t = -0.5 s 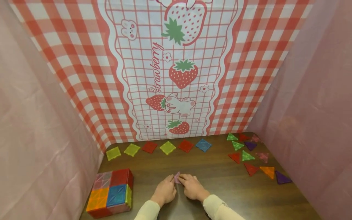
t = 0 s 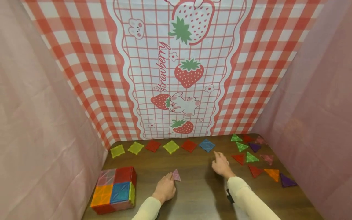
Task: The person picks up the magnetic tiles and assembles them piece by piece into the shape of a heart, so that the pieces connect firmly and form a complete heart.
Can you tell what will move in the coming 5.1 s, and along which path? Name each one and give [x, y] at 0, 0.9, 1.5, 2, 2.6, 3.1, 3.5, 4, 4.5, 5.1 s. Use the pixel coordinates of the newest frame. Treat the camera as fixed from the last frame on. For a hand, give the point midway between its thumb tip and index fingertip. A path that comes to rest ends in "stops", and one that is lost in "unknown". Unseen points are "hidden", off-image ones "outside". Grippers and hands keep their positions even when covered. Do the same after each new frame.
red triangle tile: [239, 158] [226, 159] [202, 164] [191, 165] [186, 169] stops
red triangle tile: [255, 171] [255, 171] [255, 171] [255, 171] [255, 171] [255, 171] [255, 171] [255, 171] [250, 168] [216, 171]
left hand: [176, 181] [181, 177] [183, 178] [186, 179] stops
right hand: [216, 156] [227, 164] [206, 167] [196, 169] [191, 172] [192, 172] [192, 173] [226, 165] [253, 173] [219, 170]

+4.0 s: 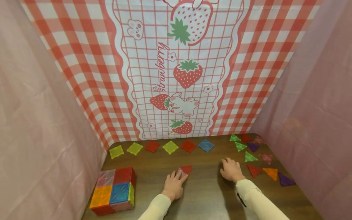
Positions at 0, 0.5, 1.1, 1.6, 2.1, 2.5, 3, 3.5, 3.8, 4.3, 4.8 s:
pink triangle tile: [181, 174] [182, 173] [181, 173] [181, 174] [181, 174] [181, 174] [180, 174] [179, 168] [179, 164] stops
red triangle tile: [186, 169] [186, 169] [186, 169] [186, 169] [186, 169] [187, 170] [187, 170] [186, 165] stops
red triangle tile: [254, 170] [249, 168] [215, 171] [194, 172] [195, 172] [194, 172] [194, 172] [192, 166] [192, 161] stops
left hand: [188, 181] [187, 180] [187, 180] [187, 180] [181, 176] [181, 176] [180, 177] [179, 166] stops
right hand: [225, 164] [251, 173] [219, 170] [197, 171] [198, 171] [197, 171] [197, 171] [196, 164] [196, 160] stops

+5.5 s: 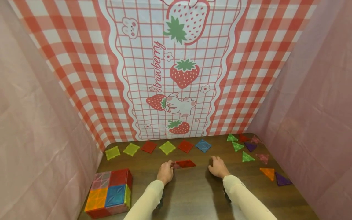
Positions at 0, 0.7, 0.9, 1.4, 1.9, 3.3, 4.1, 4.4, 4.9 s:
green triangle tile: [247, 158] [243, 160] [227, 164] [196, 179] [182, 183] stops
orange triangle tile: [268, 173] [268, 173] [268, 173] [268, 173] [268, 173] [264, 170] [208, 171] [193, 177] [185, 179]
left hand: [176, 165] [177, 166] [176, 166] [177, 181] [186, 183] stops
right hand: [214, 161] [239, 166] [229, 173] [202, 184] [187, 189] [255, 176] [213, 179] [200, 184] [193, 186]

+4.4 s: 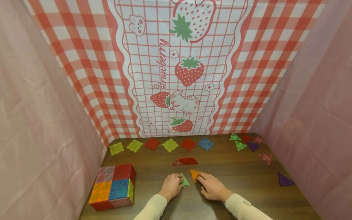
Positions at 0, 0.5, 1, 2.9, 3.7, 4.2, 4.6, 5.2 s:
orange triangle tile: [195, 175] [188, 176] stops
purple triangle tile: [285, 180] [285, 180] [285, 180] [272, 176] [212, 173] [195, 178] stops
right hand: [202, 182] [195, 183] [195, 182] [274, 178] [216, 174] [198, 178] stops

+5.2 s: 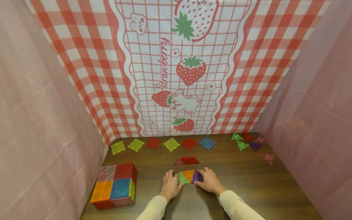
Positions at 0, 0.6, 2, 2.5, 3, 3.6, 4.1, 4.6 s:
green triangle tile: [183, 178] [182, 176] [180, 171] stops
purple triangle tile: [197, 177] [196, 176] [196, 170] stops
pink triangle tile: [268, 158] [268, 158] [268, 158] hidden hidden [248, 160] [220, 175] [194, 190]
left hand: [184, 178] [182, 174] [181, 171] [180, 171] [181, 171] [179, 172] [184, 187] [197, 191]
right hand: [199, 176] [200, 173] [231, 163] unknown

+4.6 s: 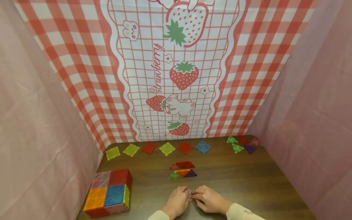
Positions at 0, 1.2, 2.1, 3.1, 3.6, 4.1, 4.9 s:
green triangle tile: [237, 148] [237, 148] hidden [220, 173] [208, 184] [194, 190] [187, 190]
left hand: [193, 195] [186, 194] stops
right hand: [197, 197] [213, 169] unknown

